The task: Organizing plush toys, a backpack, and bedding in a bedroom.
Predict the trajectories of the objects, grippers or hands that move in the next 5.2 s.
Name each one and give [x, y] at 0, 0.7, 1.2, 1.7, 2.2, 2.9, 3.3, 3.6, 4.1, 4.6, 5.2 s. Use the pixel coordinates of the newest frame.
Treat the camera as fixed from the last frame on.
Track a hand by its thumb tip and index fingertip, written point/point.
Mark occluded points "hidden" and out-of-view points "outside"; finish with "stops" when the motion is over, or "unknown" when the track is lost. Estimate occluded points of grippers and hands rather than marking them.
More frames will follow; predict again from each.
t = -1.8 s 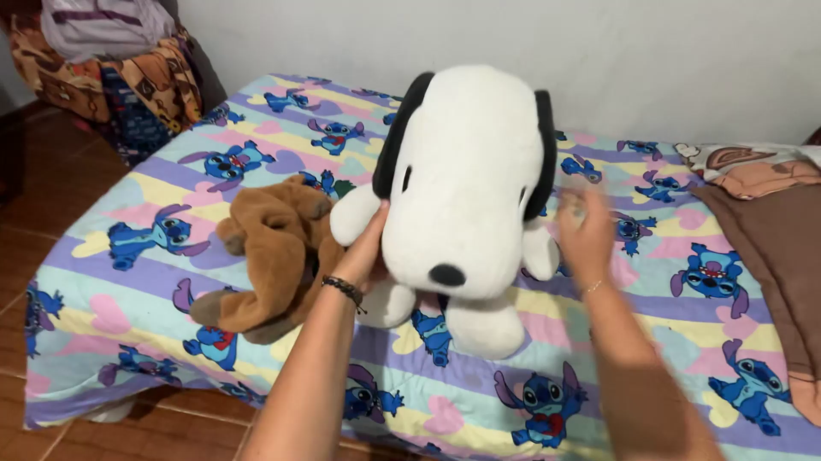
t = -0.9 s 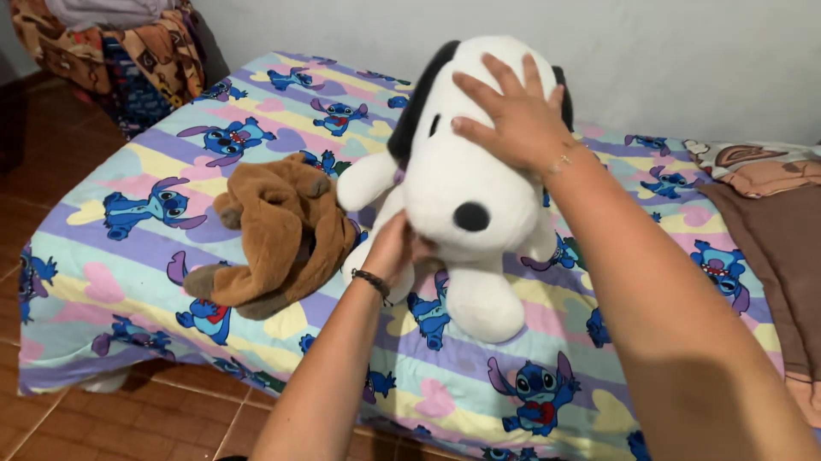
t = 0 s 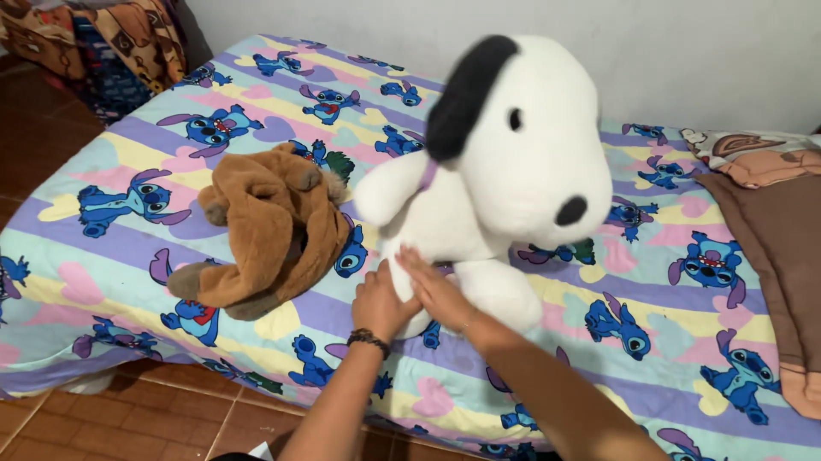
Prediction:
white Snoopy plush with purple backpack: [488, 186] [506, 186] [530, 248] [553, 283] [566, 298] [485, 193] [491, 193] [473, 209] stops
left hand: [421, 295]/[384, 261] [440, 320]/[416, 274] [402, 244]/[386, 215] [430, 243]/[413, 207] [430, 235]/[430, 247] [419, 281]/[411, 286] [412, 282]/[404, 281] [411, 253]/[399, 263] [406, 260]/[384, 253] [475, 324]/[470, 319] [430, 293]/[394, 269]
right hand: [411, 285]/[397, 257] [376, 205]/[392, 196] [549, 305]/[558, 329] [538, 340]/[535, 362] [535, 351]/[528, 400] [521, 227]/[520, 224] [570, 161]/[588, 168] [485, 143]/[511, 88] [514, 139]/[544, 91] stops

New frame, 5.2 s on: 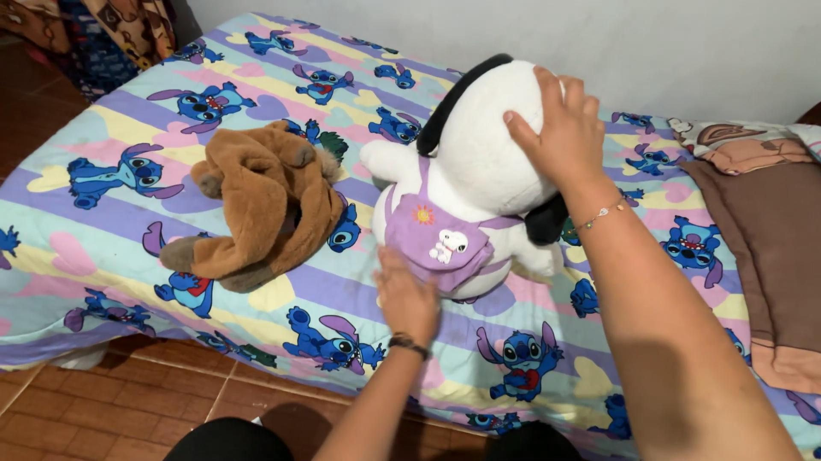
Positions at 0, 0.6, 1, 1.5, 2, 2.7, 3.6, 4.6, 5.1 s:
white Snoopy plush with purple backpack: [470, 184] [469, 186] [470, 178] [468, 183] [473, 176] [463, 176] [462, 176] [507, 155] [493, 170]
left hand: [425, 275]/[389, 251] [425, 243]/[396, 211] [519, 208]/[489, 200] [453, 173]/[415, 139] [457, 218]/[414, 174] [472, 218]/[422, 169] [469, 219]/[424, 172] [399, 189]/[391, 177] [450, 250]/[429, 224]
right hand: [507, 120]/[540, 69] [503, 124]/[536, 74] [502, 120]/[535, 71] [497, 141]/[516, 78] [469, 236]/[441, 194] [495, 138]/[500, 131] [475, 135]/[484, 76] [520, 227]/[516, 220] [592, 182]/[593, 170]

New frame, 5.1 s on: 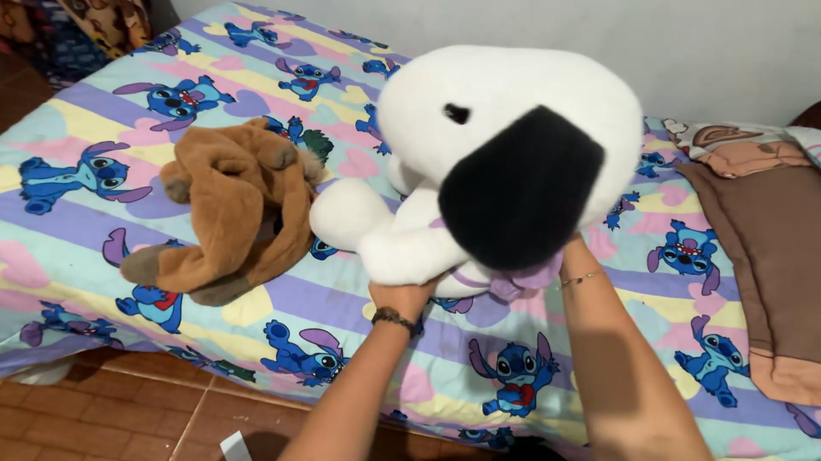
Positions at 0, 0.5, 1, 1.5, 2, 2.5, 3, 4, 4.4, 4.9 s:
white Snoopy plush with purple backpack: [488, 179] [487, 185] [480, 189] [475, 188] [505, 193] [495, 199] [511, 202] [463, 195] [460, 211] [461, 212]
left hand: [444, 264]/[421, 236] [447, 255]/[417, 222] [443, 254]/[413, 224] [432, 259]/[410, 225] [403, 250]/[400, 235] [517, 334]/[511, 317] [406, 245]/[380, 202] [388, 308]/[339, 283] stops
right hand: [590, 193]/[590, 180] [447, 238]/[457, 175] [461, 211]/[487, 136] [508, 144]/[564, 63] [538, 288]/[601, 268] [502, 300]/[521, 261] [478, 288]/[494, 259] [512, 342]/[497, 316] [458, 142]/[464, 72] [410, 379]/[404, 363]

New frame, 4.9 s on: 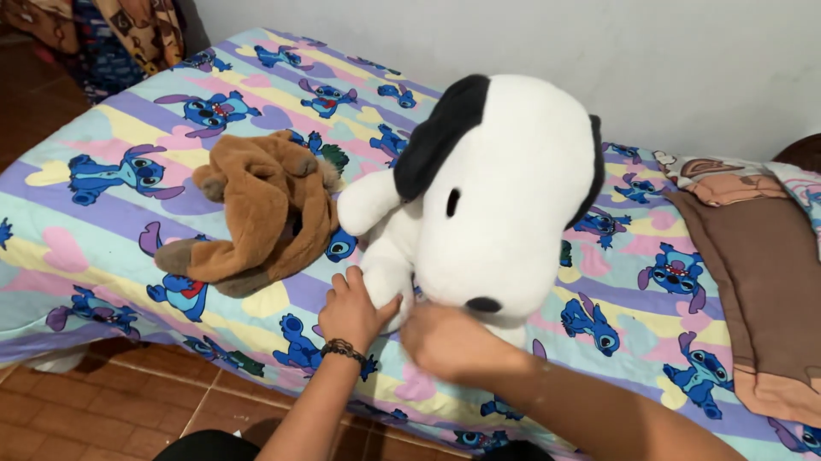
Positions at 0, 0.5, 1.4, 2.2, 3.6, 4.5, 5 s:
white Snoopy plush with purple backpack: [475, 211] [474, 221] [516, 209] [528, 203] [481, 190] [493, 201] [484, 209]
brown furry capybara hat: [260, 209] [260, 209] [260, 209] [260, 209] [260, 209] [276, 210] [280, 233]
left hand: [399, 299]/[356, 275] [396, 293]/[351, 259] [420, 181]/[448, 189] [422, 181]/[457, 190] [415, 282]/[401, 230] [340, 274]/[324, 275] [338, 294]/[323, 285]
right hand: [426, 356]/[420, 342] [459, 177]/[485, 112] [594, 222]/[596, 205] [606, 200]/[610, 170] [451, 275]/[491, 229] [464, 326]/[500, 316] [464, 330]/[499, 312]

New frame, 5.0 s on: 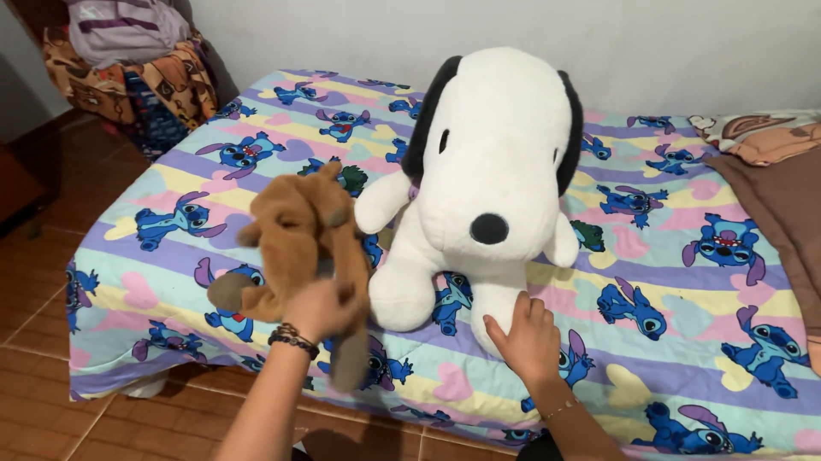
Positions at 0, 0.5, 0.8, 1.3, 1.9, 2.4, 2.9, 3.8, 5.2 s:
white Snoopy plush with purple backpack: [477, 199] [484, 203] [484, 205] [497, 189] [497, 189] [497, 189] [497, 189] [497, 189] [499, 255]
brown furry capybara hat: [301, 250] [304, 241] [278, 247] [359, 299] [484, 392] [563, 362] [506, 149] [474, 128] [477, 112]
left hand: [359, 299]/[346, 293] [258, 240]/[265, 227] [229, 231]/[239, 202] [424, 386]/[440, 349] [434, 309]/[449, 324] [432, 234]/[445, 244] [448, 82]/[429, 79] [430, 118]/[442, 122] [525, 203]/[527, 111]
right hand: [486, 321]/[520, 300] [489, 322]/[518, 283] [488, 322]/[514, 285] [430, 259]/[390, 270] [549, 328]/[490, 297] [675, 296]/[634, 280] [568, 85]/[578, 85] [544, 113]/[532, 119] [556, 174]/[548, 163]

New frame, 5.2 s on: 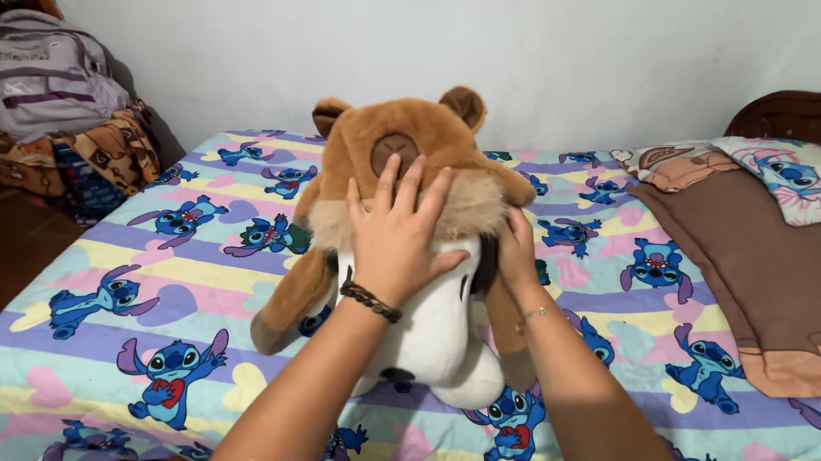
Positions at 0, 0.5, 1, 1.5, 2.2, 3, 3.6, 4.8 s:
white Snoopy plush with purple backpack: [430, 327] [414, 324] [405, 294] [404, 282] [394, 304] [408, 287] stops
brown furry capybara hat: [404, 173] [394, 176] [422, 174] [427, 150] [412, 179] [423, 164] [410, 146] [424, 144]
left hand: [461, 256]/[450, 171] [442, 244]/[414, 175] [350, 223]/[336, 164] [361, 203]/[346, 182] [366, 272]/[356, 267] [372, 224]/[365, 216] [334, 309]/[296, 261] [374, 339]/[363, 328]
right hand: [495, 216]/[486, 206] [477, 246]/[479, 237] [490, 252]/[490, 235] [417, 222]/[411, 182] [404, 239]/[400, 211] [477, 227]/[480, 205] [488, 281]/[512, 251] [455, 349]/[471, 306]

